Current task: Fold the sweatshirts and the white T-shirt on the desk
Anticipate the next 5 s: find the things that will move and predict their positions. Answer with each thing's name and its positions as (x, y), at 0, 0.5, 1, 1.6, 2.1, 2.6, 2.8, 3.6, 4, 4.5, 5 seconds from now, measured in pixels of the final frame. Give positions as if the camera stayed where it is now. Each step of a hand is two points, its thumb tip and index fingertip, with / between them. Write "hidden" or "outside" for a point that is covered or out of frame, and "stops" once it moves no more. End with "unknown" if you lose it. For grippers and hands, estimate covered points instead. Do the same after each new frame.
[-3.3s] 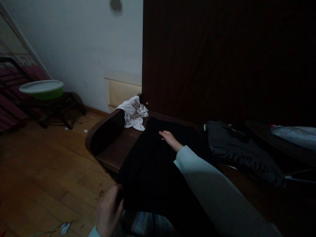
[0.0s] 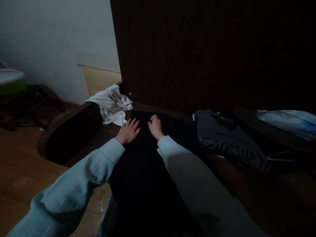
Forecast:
black sweatshirt with pink lettering: (153, 168) (150, 166) (151, 164) (152, 162) (153, 161) (158, 160) (159, 159) (157, 160) (157, 161) (156, 162) (157, 164)
left hand: (140, 129)/(139, 122) (149, 125)/(141, 117) (152, 118)/(146, 111) (146, 120)/(144, 112) (136, 131)/(139, 124) (133, 130)/(134, 121) (131, 135)/(131, 122) (119, 152)/(120, 139) (117, 151)/(120, 141) (94, 198)/(97, 196) unknown
right hand: (149, 122)/(150, 120) (151, 118)/(153, 117) (155, 112)/(157, 111) (156, 110)/(158, 110) (156, 111)/(157, 109) (146, 177)/(146, 173) (143, 170)/(147, 166) (144, 164)/(149, 164) (140, 172)/(145, 163) (138, 174)/(141, 166) (140, 173)/(145, 163)

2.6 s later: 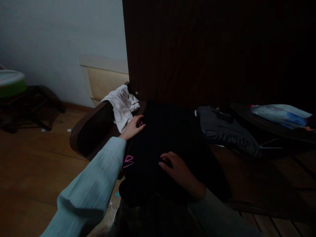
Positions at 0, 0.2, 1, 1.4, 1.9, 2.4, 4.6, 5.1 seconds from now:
black sweatshirt with pink lettering: (168, 150) (169, 149) (168, 148) (168, 149) (168, 149) (168, 151) (165, 157) (165, 157)
left hand: (144, 125)/(144, 117) (143, 130)/(141, 118) (135, 144)/(134, 133) (133, 143)/(134, 135) (115, 184)/(116, 183) unknown
right hand: (160, 163)/(160, 160) (156, 158)/(159, 156) (158, 153)/(162, 153) (155, 159)/(158, 152) (155, 160)/(156, 154) (155, 160)/(159, 152) (143, 216)/(148, 214) (144, 214)/(148, 209)

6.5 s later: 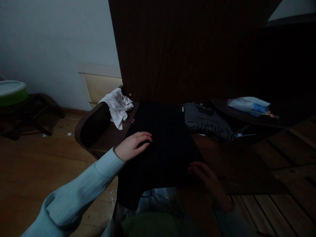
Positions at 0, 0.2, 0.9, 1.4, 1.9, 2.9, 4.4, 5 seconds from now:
black sweatshirt with pink lettering: (157, 147) (157, 147) (158, 143) (159, 143) (156, 145) (151, 146) (155, 141) (155, 141)
left hand: (148, 145)/(152, 144) (160, 135)/(163, 135) (178, 117)/(183, 117) (178, 115)/(181, 115) (171, 108)/(174, 106) (151, 114)/(153, 111) (154, 115)/(156, 109) (154, 115)/(157, 112)
right hand: (192, 167)/(190, 166) (205, 160)/(203, 159) (200, 163)/(201, 161) (193, 165)/(194, 168) (186, 180)/(186, 179) (152, 190)/(146, 185) (164, 108)/(165, 109) (167, 107)/(168, 105)

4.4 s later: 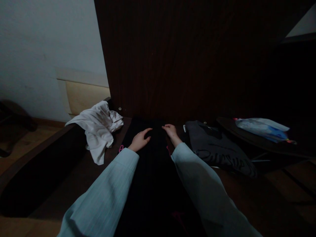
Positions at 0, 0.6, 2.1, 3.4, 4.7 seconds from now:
right hand: (162, 126)/(163, 127) (166, 125)/(167, 123) (152, 127)/(153, 129) (152, 127)/(153, 130) (155, 129)/(150, 125)

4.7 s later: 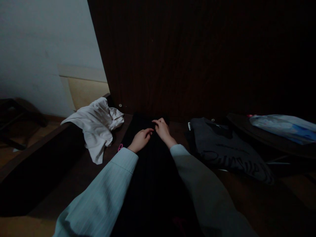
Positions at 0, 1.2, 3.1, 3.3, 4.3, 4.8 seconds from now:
black sweatshirt with pink lettering: (152, 174) (148, 173) (150, 175) (149, 175) (146, 177) (148, 178)
left hand: (149, 135)/(154, 132) (150, 148)/(143, 146) (145, 144)/(143, 138) (147, 149)/(144, 138) (134, 172)/(134, 168) (139, 177)/(141, 163)
right hand: (157, 127)/(152, 123) (149, 123)/(152, 125) (140, 119)/(140, 120) unknown

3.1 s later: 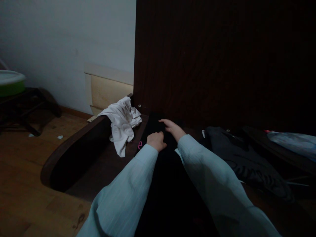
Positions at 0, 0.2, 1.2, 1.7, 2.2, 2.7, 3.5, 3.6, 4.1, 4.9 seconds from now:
black sweatshirt with pink lettering: (165, 174) (166, 174) (163, 175) (164, 177) (163, 178) (163, 178) (158, 177) stops
left hand: (164, 144)/(161, 138) (166, 149)/(162, 139) (156, 168)/(155, 165) (159, 174)/(160, 161) (158, 177)/(160, 171) (153, 174)/(156, 168) (141, 155)/(138, 150) (141, 155)/(138, 150) (138, 150)/(137, 153) (137, 152)/(135, 153)

